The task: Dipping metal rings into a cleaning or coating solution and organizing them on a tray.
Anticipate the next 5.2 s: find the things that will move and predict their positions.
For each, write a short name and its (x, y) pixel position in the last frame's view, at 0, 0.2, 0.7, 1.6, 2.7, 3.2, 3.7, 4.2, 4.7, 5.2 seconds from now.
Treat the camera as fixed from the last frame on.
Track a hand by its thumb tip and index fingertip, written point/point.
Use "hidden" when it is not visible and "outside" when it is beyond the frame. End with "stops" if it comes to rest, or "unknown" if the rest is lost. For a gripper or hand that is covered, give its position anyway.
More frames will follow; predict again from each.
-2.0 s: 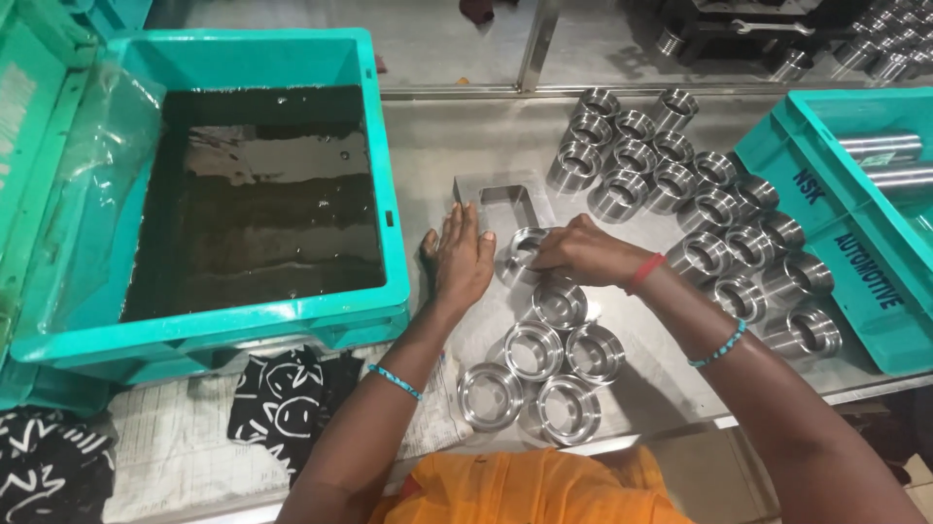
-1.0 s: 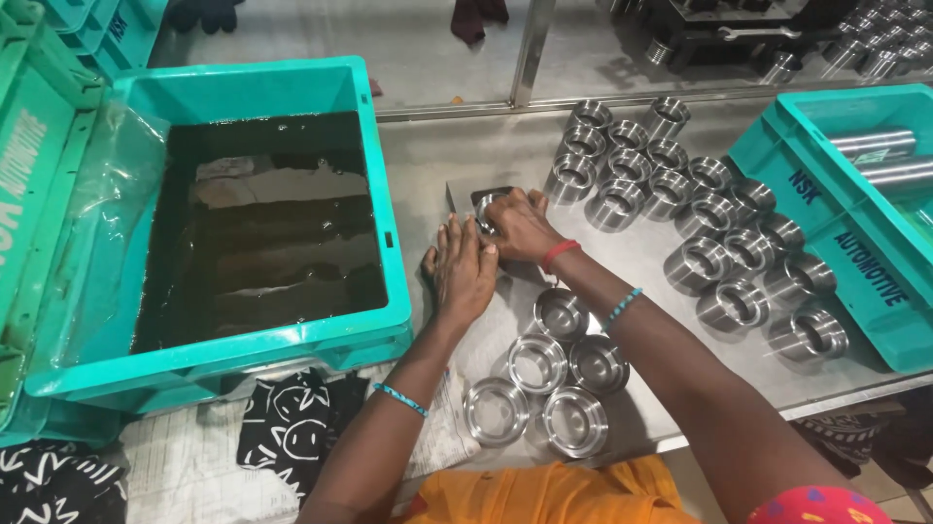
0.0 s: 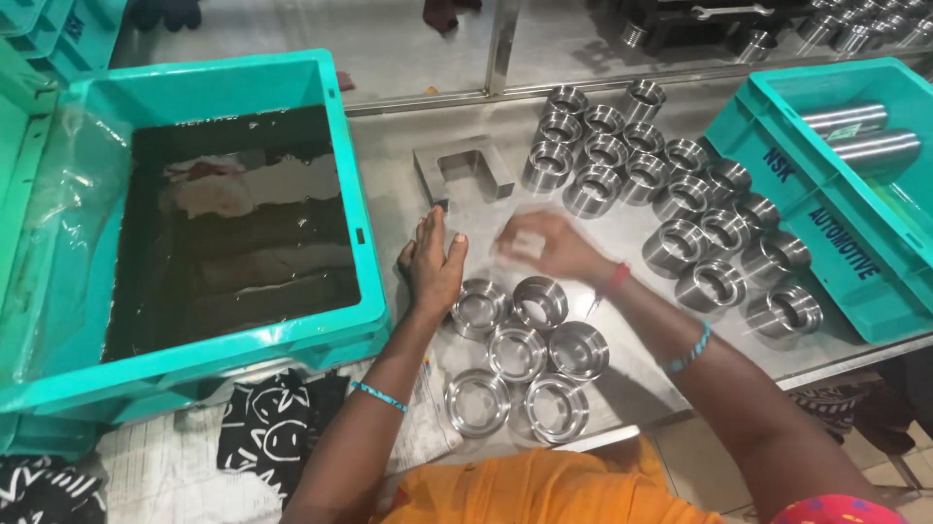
shiny steel ring: (478, 307) (478, 307) (478, 307) (478, 307) (478, 285) (231, 192) hidden hidden hidden hidden
shiny steel ring: (547, 166) (547, 166) (485, 220) (469, 186) (537, 292) (328, 229) hidden hidden hidden hidden
shiny steel ring: (539, 303) (539, 303) (539, 303) (539, 303) (517, 248) (259, 129) hidden hidden hidden hidden
bunch of three steel rings: (550, 371) (550, 371) (550, 371) (550, 371) (550, 371) (550, 371) (550, 371) (550, 371) (550, 371) (539, 320)
left hand: (462, 239)/(437, 209) (464, 240)/(439, 209) (461, 239)/(439, 210) (463, 241)/(439, 211) (383, 427)/(339, 360) (211, 476)/(144, 440) (198, 469)/(129, 433) (209, 468)/(158, 427) (217, 460)/(164, 425) (224, 462)/(163, 432)
right hand: (505, 265)/(503, 251) (539, 198)/(538, 163) (493, 244)/(486, 229) (460, 231)/(471, 201) (544, 307)/(497, 288) (329, 214)/(261, 211) (228, 269)/(182, 300) (244, 261)/(198, 254) (558, 343)/(537, 314) (552, 339)/(533, 311)

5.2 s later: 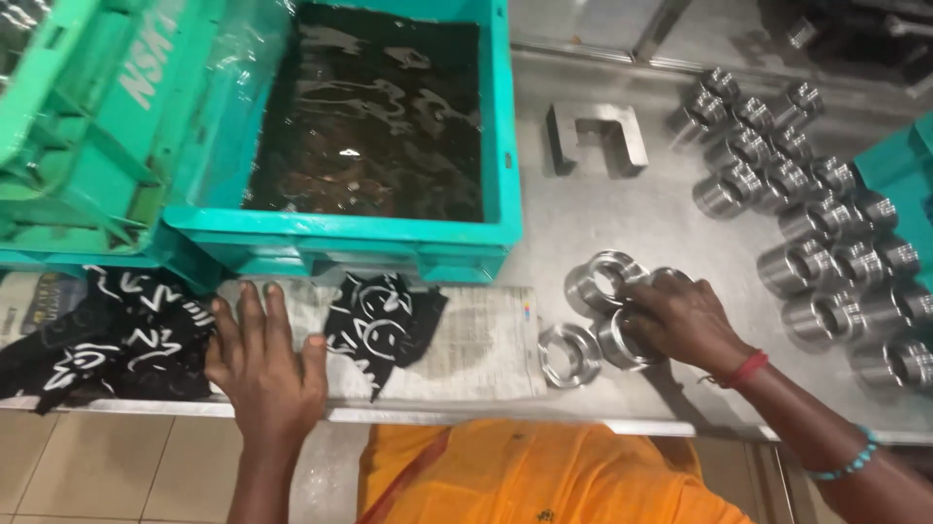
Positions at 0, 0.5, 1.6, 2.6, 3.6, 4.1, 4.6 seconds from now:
bunch of three steel rings: (630, 303) (483, 66) hidden hidden hidden hidden hidden
shiny steel ring: (569, 355) (569, 355) (569, 355) (595, 322) (395, 93) hidden hidden
left hand: (318, 334)/(272, 289) (310, 332)/(260, 285) (309, 326)/(270, 280) (312, 327)/(273, 286) (298, 320)/(259, 276) (296, 336)/(262, 291) (436, 339)/(430, 297)
right hand: (634, 326)/(623, 293) (497, 122)/(478, 80) (460, 134)/(421, 123) (609, 367)/(587, 331) (404, 110)/(394, 91) (441, 55)/(410, 35) (681, 178)/(679, 160)

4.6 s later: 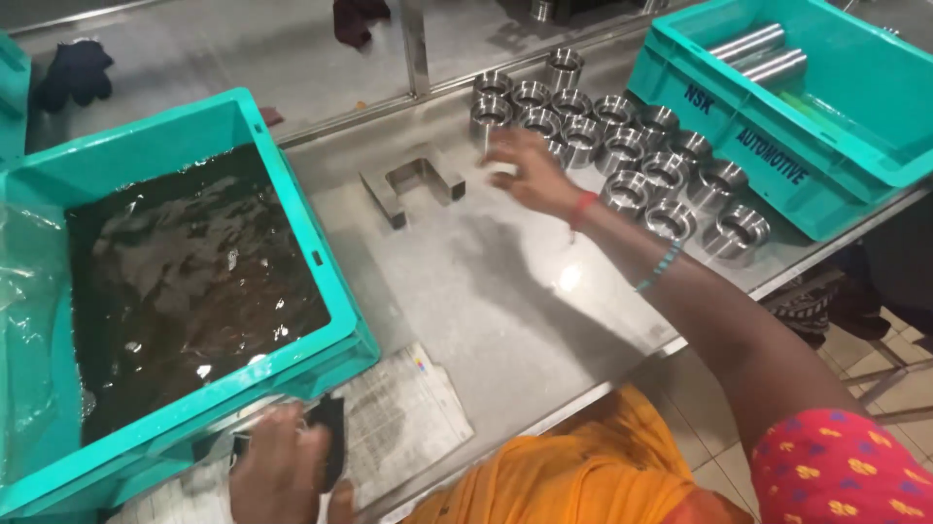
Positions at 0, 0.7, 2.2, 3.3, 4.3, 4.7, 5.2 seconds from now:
U-shaped steel gauge: (410, 173) (410, 173) (428, 168) (444, 232) stops
shiny steel ring: (545, 160) (545, 160) (545, 160) (527, 326) (455, 252) (467, 299) (477, 356)
shiny steel ring: (491, 119) (491, 119) (530, 189) (534, 209) (534, 209) (534, 209) (536, 221)
shiny steel ring: (563, 70) (563, 67) (560, 132) (555, 145) stops
left hand: (340, 471)/(315, 433) (453, 229)/(408, 192) (437, 236)/(416, 212) (437, 262)/(396, 237) (438, 269)/(417, 245) (431, 264)/(418, 245) (448, 270)/(423, 243)
right hand: (484, 186)/(474, 172) (539, 102)/(544, 82) (530, 184)/(530, 158) (537, 358)/(516, 336) (468, 283)/(450, 260) (465, 325)/(467, 307) (545, 240)/(542, 224)

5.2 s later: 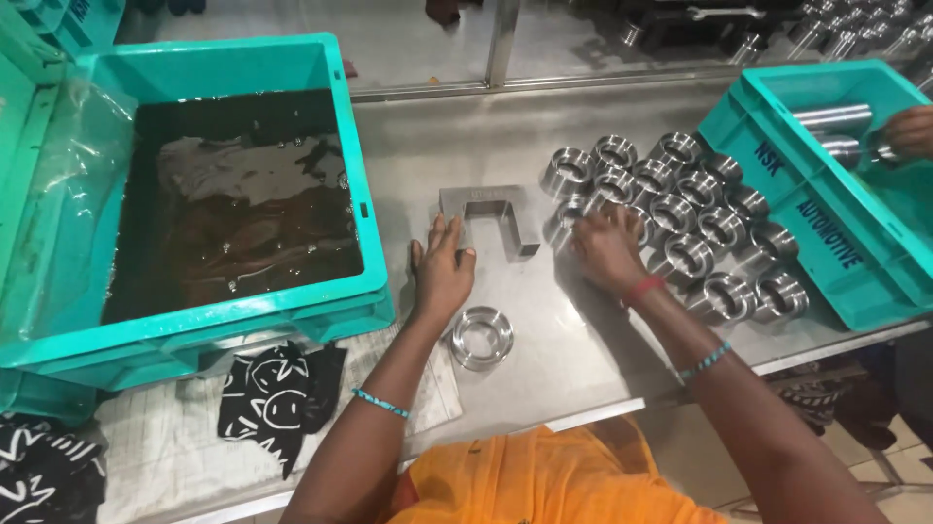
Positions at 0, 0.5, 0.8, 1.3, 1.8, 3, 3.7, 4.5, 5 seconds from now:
shiny steel ring: (571, 226) (492, 260) (486, 231) (467, 205) (485, 226) (526, 299) stops
shiny steel ring: (621, 233) (621, 233) (621, 233) (621, 233) (621, 233) (472, 191) (505, 226) (563, 330) (563, 330)
shiny steel ring: (614, 188) (614, 188) (614, 188) (614, 188) (614, 188) (614, 188) (614, 188) (610, 203) (487, 227)
left hand: (472, 249)/(454, 216) (464, 245)/(452, 216) (466, 247)/(453, 217) (465, 226)/(443, 201) (461, 214)/(438, 187) stops
right hand: (575, 248)/(577, 231) (504, 291)/(500, 283) (501, 261)/(493, 256) (460, 236)/(465, 212) (478, 253)/(478, 238) (482, 232)/(481, 227) (496, 252)/(509, 248) (600, 224)/(602, 196) (499, 259)/(483, 242)

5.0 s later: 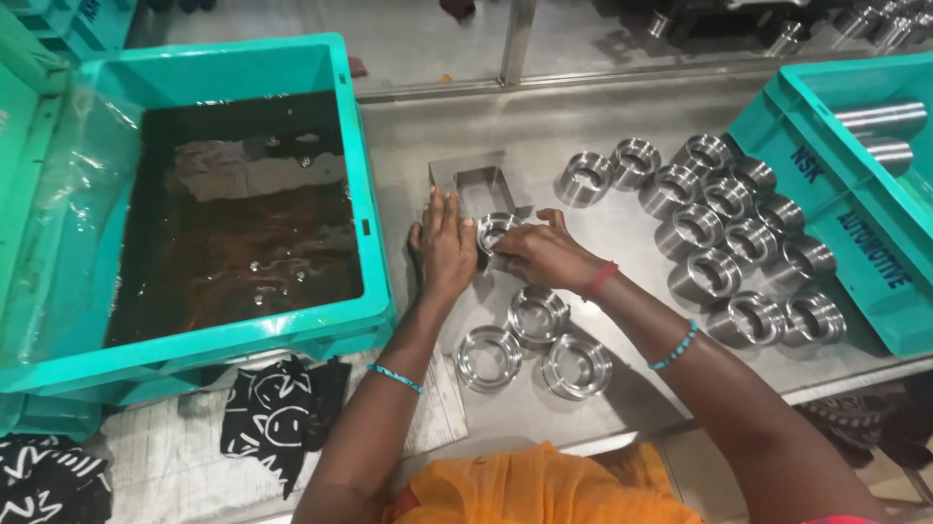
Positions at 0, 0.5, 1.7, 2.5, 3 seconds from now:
shiny steel ring: (500, 236) (484, 195) (602, 342) stops
shiny steel ring: (583, 179) (583, 179) (583, 179) (491, 217) (484, 196)
right hand: (511, 270)/(496, 252) (496, 224)/(479, 213) (588, 239)/(588, 230) (502, 247)/(491, 238) (487, 233)/(480, 211)

